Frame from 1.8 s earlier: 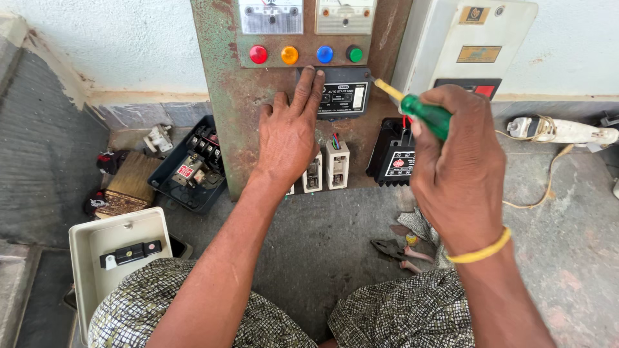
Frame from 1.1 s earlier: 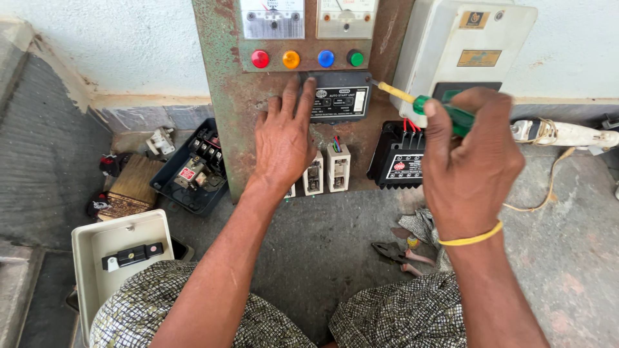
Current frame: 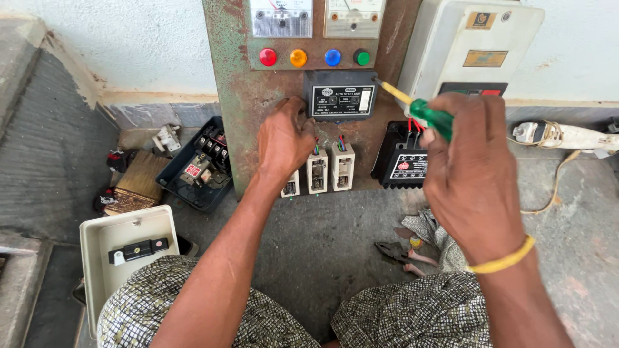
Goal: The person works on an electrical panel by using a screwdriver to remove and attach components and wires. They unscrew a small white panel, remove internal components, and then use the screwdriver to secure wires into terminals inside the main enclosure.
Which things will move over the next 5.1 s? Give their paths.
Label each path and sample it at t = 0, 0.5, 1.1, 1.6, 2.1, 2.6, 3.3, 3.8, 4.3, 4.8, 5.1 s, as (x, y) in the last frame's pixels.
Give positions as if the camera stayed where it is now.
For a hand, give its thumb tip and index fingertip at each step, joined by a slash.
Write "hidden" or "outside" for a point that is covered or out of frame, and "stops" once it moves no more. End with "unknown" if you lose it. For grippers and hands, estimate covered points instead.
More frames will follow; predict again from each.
green-handled screwdriver with yellow shaft: (420, 109) (430, 108) (427, 110) (418, 114) (425, 111) (428, 108) (361, 173) (356, 175) (348, 168) (336, 166) (346, 182)
left hand: (307, 122)/(303, 107) (310, 123)/(303, 109) (307, 128)/(314, 78) (306, 127)/(315, 75) (308, 127)/(316, 76) (306, 127)/(316, 76) (312, 130)/(315, 75) (311, 129)/(315, 75) (309, 131)/(309, 79) (330, 167)/(334, 144) (352, 189)/(353, 159)
right hand: (431, 134)/(440, 108) (442, 103)/(467, 101) (444, 119)/(465, 113) (428, 131)/(450, 111) (431, 125)/(460, 120) (437, 118)/(452, 115) (368, 187)/(380, 176) (362, 189)/(372, 182) (354, 190)/(374, 180) (342, 215)/(347, 183) (330, 199)/(364, 187)

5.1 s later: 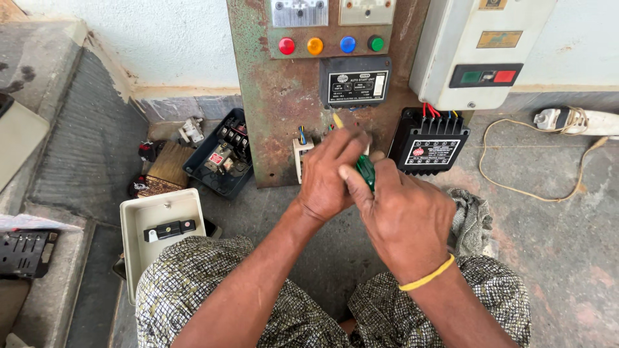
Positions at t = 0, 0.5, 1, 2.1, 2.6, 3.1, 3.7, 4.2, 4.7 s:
green-handled screwdriver with yellow shaft: (360, 159) (355, 160) (356, 163) (361, 152) (354, 158) (355, 159) (364, 165) (368, 160) (413, 155)
left hand: (366, 168)/(367, 137) (367, 155)/(364, 134) (368, 156)/(368, 129) (363, 169)/(363, 125) (359, 158)/(360, 130) (364, 154)/(362, 130) (387, 163)/(369, 155) (392, 157)/(365, 152) (429, 145)/(413, 138)
right hand: (344, 174)/(378, 163) (341, 186)/(377, 184) (355, 185)/(366, 163) (351, 171)/(381, 170) (346, 186)/(376, 153) (359, 182)/(364, 152) (359, 184)/(373, 157) (355, 172)/(376, 161) (415, 170)/(437, 156)

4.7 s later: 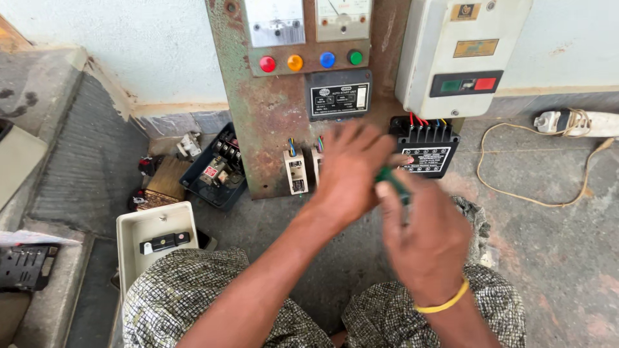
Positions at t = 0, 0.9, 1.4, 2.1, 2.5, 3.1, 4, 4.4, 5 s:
green-handled screwdriver with yellow shaft: (385, 175) (411, 151) (406, 144) (424, 141) (436, 144) (417, 131) (418, 123) (416, 128) (500, 196)
left hand: (402, 164)/(387, 158) (443, 142)/(420, 136) (439, 133)/(411, 132) (445, 126)/(427, 127) (448, 133)/(433, 128) (435, 120)/(417, 119) (434, 130)/(427, 115) (423, 136)/(425, 114) (465, 139)/(467, 129)
right hand: (385, 190)/(404, 176) (408, 176)/(417, 159) (399, 173)/(407, 151) (421, 158)/(442, 143) (439, 153)/(456, 146) (411, 144)/(432, 123) (407, 125)/(438, 121) (410, 126)/(433, 125) (508, 228)/(507, 205)

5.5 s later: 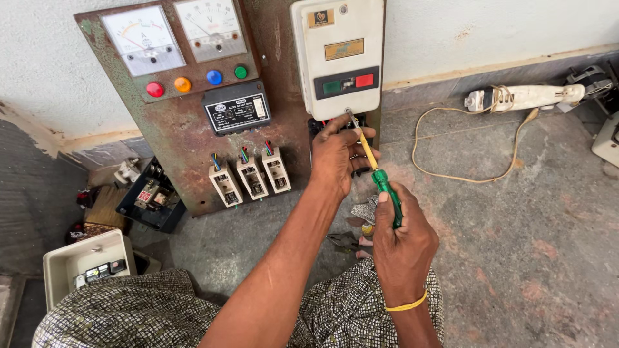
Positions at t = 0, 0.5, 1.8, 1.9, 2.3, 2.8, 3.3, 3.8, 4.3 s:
green-handled screwdriver with yellow shaft: (380, 178) (378, 177) (379, 153) (381, 149) (377, 144) (370, 133) (368, 127) stops
left hand: (356, 132)/(349, 115) (354, 131)/(353, 117) (372, 157)/(380, 127) (370, 153)/(375, 128) (372, 149)/(369, 124) (361, 139)/(367, 117) (358, 139)/(363, 116) stops
right hand: (382, 197)/(389, 183) (385, 193)/(389, 184) (357, 179)/(393, 142) (377, 168)/(405, 147) (377, 166)/(400, 149) (371, 143)/(383, 126) (359, 140)/(374, 113) (365, 144)/(392, 141) (370, 153)/(362, 132)

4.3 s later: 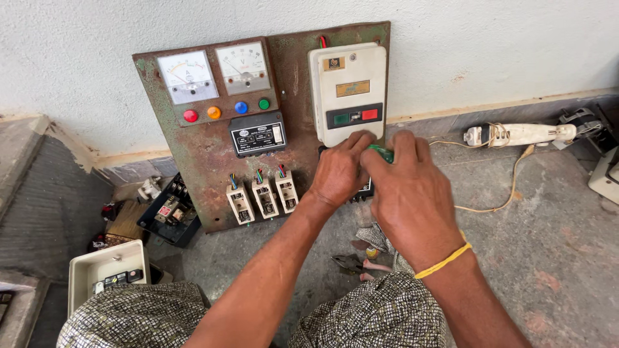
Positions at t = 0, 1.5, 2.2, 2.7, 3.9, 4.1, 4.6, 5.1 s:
right hand: (377, 173)/(370, 155) (362, 173)/(380, 148) (365, 173)/(382, 142) (380, 160)/(400, 155) (373, 171)/(370, 148) (373, 164)/(391, 160) (368, 168)/(379, 140) (375, 165)/(400, 156)

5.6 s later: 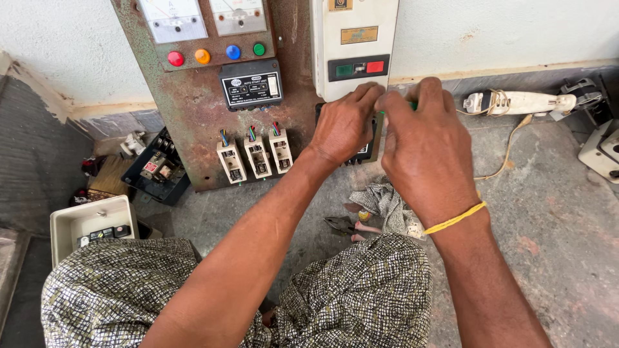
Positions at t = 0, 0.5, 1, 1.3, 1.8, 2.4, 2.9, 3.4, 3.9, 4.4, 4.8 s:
green-handled screwdriver with yellow shaft: (395, 106) (383, 107) (385, 107) (386, 102) (388, 105) (409, 71) (429, 17) (418, 21) (415, 21) outside outside
left hand: (371, 109)/(379, 91) (376, 118)/(376, 100) (369, 110)/(373, 100) (371, 110)/(376, 97) (369, 111)/(374, 100) (348, 81)/(353, 46) (364, 5)/outside (364, 3)/outside (363, 5)/outside (374, 7)/outside (381, 8)/outside
right hand: (385, 118)/(384, 101) (367, 117)/(405, 89) (391, 110)/(409, 112) (371, 112)/(401, 92) (385, 110)/(405, 109) (424, 83)/(429, 70) (439, 26)/(457, 18) (423, 35)/(443, 28) (425, 36)/(439, 23) outside outside

